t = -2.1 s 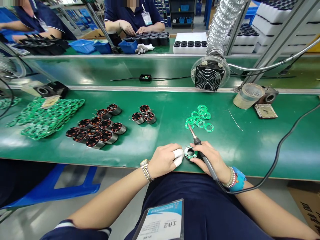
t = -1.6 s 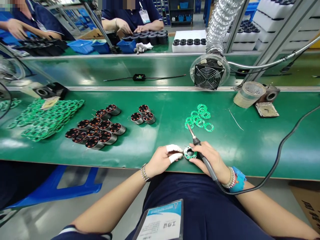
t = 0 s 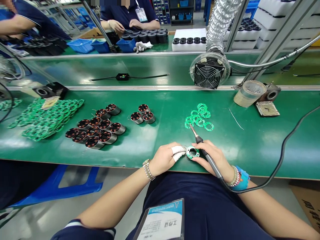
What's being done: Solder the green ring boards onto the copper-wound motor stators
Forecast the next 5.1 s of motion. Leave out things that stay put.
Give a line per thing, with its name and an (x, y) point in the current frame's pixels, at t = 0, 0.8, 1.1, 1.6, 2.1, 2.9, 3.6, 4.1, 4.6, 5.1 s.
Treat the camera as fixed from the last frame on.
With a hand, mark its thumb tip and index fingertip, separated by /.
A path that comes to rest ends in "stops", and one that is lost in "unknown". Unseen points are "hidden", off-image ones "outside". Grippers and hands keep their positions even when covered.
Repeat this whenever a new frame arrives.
soldering iron: (207, 157) (207, 157) (207, 157) (207, 158) (222, 147) (218, 132) (206, 154) (196, 157) (200, 152) (202, 158)
copper-wound stator with green ring board: (193, 153) (195, 153) (195, 154) (196, 152) (195, 151) (170, 64) (142, 82) stops
copper-wound motor stator: (149, 117) (149, 117) (149, 117) (149, 117) (149, 117) (149, 117) (171, 137) (178, 151) (177, 150) (179, 157)
green ring circuit board: (209, 126) (209, 126) (209, 126) (209, 126) (209, 126) (208, 126) (198, 148) (187, 149) (190, 145) (191, 151)
left hand: (183, 154)/(187, 154) (187, 152)/(187, 151) (190, 152)/(185, 152) (181, 165)/(190, 156) (193, 165)/(196, 145) (170, 84)/(166, 72) (178, 148)/(173, 140) (180, 158)/(181, 148) (181, 162)/(178, 143) (180, 163)/(184, 150)
right hand: (194, 159)/(193, 149) (194, 159)/(193, 148) (194, 158)/(193, 148) (194, 158)/(193, 149) (210, 143)/(210, 135) (212, 132)/(209, 122) (198, 153)/(195, 144) (183, 157)/(181, 149) (191, 148)/(187, 142) (195, 155)/(188, 151)

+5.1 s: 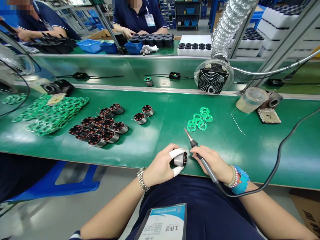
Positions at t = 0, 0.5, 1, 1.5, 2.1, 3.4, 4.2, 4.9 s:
soldering iron: (203, 162) (235, 157) (233, 156) (232, 156) (232, 157) (224, 160) (222, 163) (209, 164)
copper-wound motor stator: (181, 159) (182, 154) (182, 153) (182, 153) (181, 153) (181, 152) (187, 157) (187, 155)
green ring circuit board: (193, 154) (199, 150) (199, 150) (199, 150) (199, 150) (200, 150) (207, 152) hidden
left hand: (182, 165)/(186, 152) (186, 161)/(185, 147) (186, 159)/(186, 147) (185, 159)/(185, 147) (185, 159)/(185, 147) (185, 160)/(184, 147) (191, 166)/(191, 148) (188, 162)/(193, 157)
right hand: (197, 158)/(190, 154) (217, 151)/(214, 145) (217, 154)/(213, 152) (216, 154)/(212, 153) (216, 155)/(211, 153) (214, 156)/(208, 152) (208, 161)/(206, 150) (200, 158)/(194, 154)

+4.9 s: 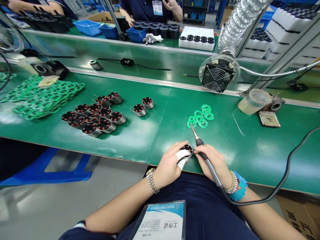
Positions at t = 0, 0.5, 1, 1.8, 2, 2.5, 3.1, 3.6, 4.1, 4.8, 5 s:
soldering iron: (208, 162) (207, 165) (205, 164) (217, 162) (219, 161) (221, 157) (215, 143) (203, 155) (201, 154) (216, 163) (212, 166)
green ring circuit board: hidden hidden hidden (202, 153) (202, 153) (203, 146) (194, 145) (189, 150) stops
left hand: (186, 158)/(192, 154) (186, 157)/(191, 154) (187, 157)/(191, 155) (190, 166)/(193, 146) (188, 166)/(190, 140) (187, 158)/(188, 144) (188, 160)/(187, 139) (188, 159)/(184, 144) (189, 159)/(184, 147) (186, 158)/(189, 151) (186, 158)/(188, 151)
right hand: (199, 155)/(194, 151) (198, 157)/(192, 152) (196, 156)/(191, 153) (204, 162)/(203, 148) (208, 160)/(207, 147) (209, 150)/(209, 142) (197, 140)/(196, 132) (188, 158)/(187, 143) (188, 158)/(185, 142) (205, 156)/(201, 149) (203, 158)/(199, 150)

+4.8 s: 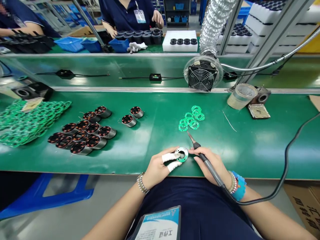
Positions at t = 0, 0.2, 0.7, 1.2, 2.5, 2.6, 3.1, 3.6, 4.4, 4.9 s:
soldering iron: (209, 165) (205, 168) (205, 162) (206, 158) (202, 162) (199, 162) (196, 157) (200, 159) (200, 160) (203, 166)
left hand: (179, 163)/(181, 156) (179, 163)/(181, 156) (179, 163)/(180, 157) (178, 162)/(179, 158) (181, 162)/(180, 157) (181, 161)/(180, 154) (183, 162)/(180, 150) (172, 164)/(175, 161) (178, 160)/(175, 159) (178, 159)/(175, 158)
right hand: (197, 158)/(192, 153) (196, 161)/(190, 154) (194, 160)/(191, 150) (195, 157)/(193, 146) (186, 163)/(188, 148) (183, 164)/(185, 148) (184, 160)/(180, 149) (186, 164)/(183, 152) (187, 163)/(183, 149) (187, 160)/(182, 158)

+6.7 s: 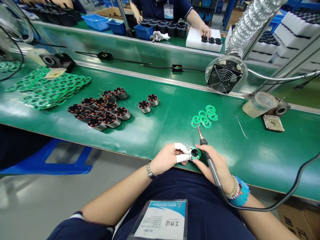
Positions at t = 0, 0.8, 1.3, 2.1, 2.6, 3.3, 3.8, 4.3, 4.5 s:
soldering iron: (210, 163) (206, 165) (239, 178) (236, 173) (213, 161) (212, 163) (206, 164) (229, 174) (238, 182)
left hand: (192, 158)/(188, 157) (191, 157)/(187, 158) (189, 157)/(187, 158) (189, 157)/(187, 157) (186, 163)/(186, 159) (186, 161)/(186, 160) (194, 160)/(189, 158) (190, 160)/(187, 159) (190, 160)/(187, 159)
right hand: (196, 160)/(196, 148) (195, 154)/(191, 148) (217, 169)/(211, 165) (216, 166)/(211, 158) (197, 160)/(196, 149) (196, 161)/(197, 149) (195, 156)/(190, 153) (211, 166)/(207, 158) (217, 173)/(210, 167)

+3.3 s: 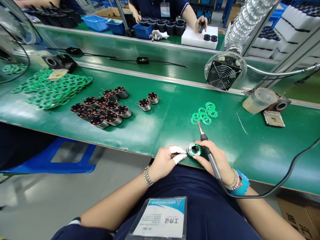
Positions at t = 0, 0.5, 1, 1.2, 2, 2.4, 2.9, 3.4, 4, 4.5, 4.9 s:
soldering iron: (211, 158) (205, 158) (228, 167) (236, 174) (243, 171) (290, 120) (212, 156) (211, 154) (210, 155) stops
left hand: (186, 157)/(186, 156) (194, 155)/(189, 154) (190, 155)/(187, 155) (189, 155)/(187, 154) (189, 154)/(186, 154) (190, 154)/(187, 157) (191, 154)/(188, 154) (187, 155)/(187, 153) (180, 155)/(184, 153) (186, 154)/(186, 153) (186, 152)/(186, 153)
right hand: (196, 157)/(197, 145) (195, 151)/(189, 148) (210, 160)/(206, 152) (216, 166)/(209, 161) (222, 165)/(217, 160) (277, 108)/(279, 103) (196, 159)/(196, 144) (194, 155)/(195, 142) stops

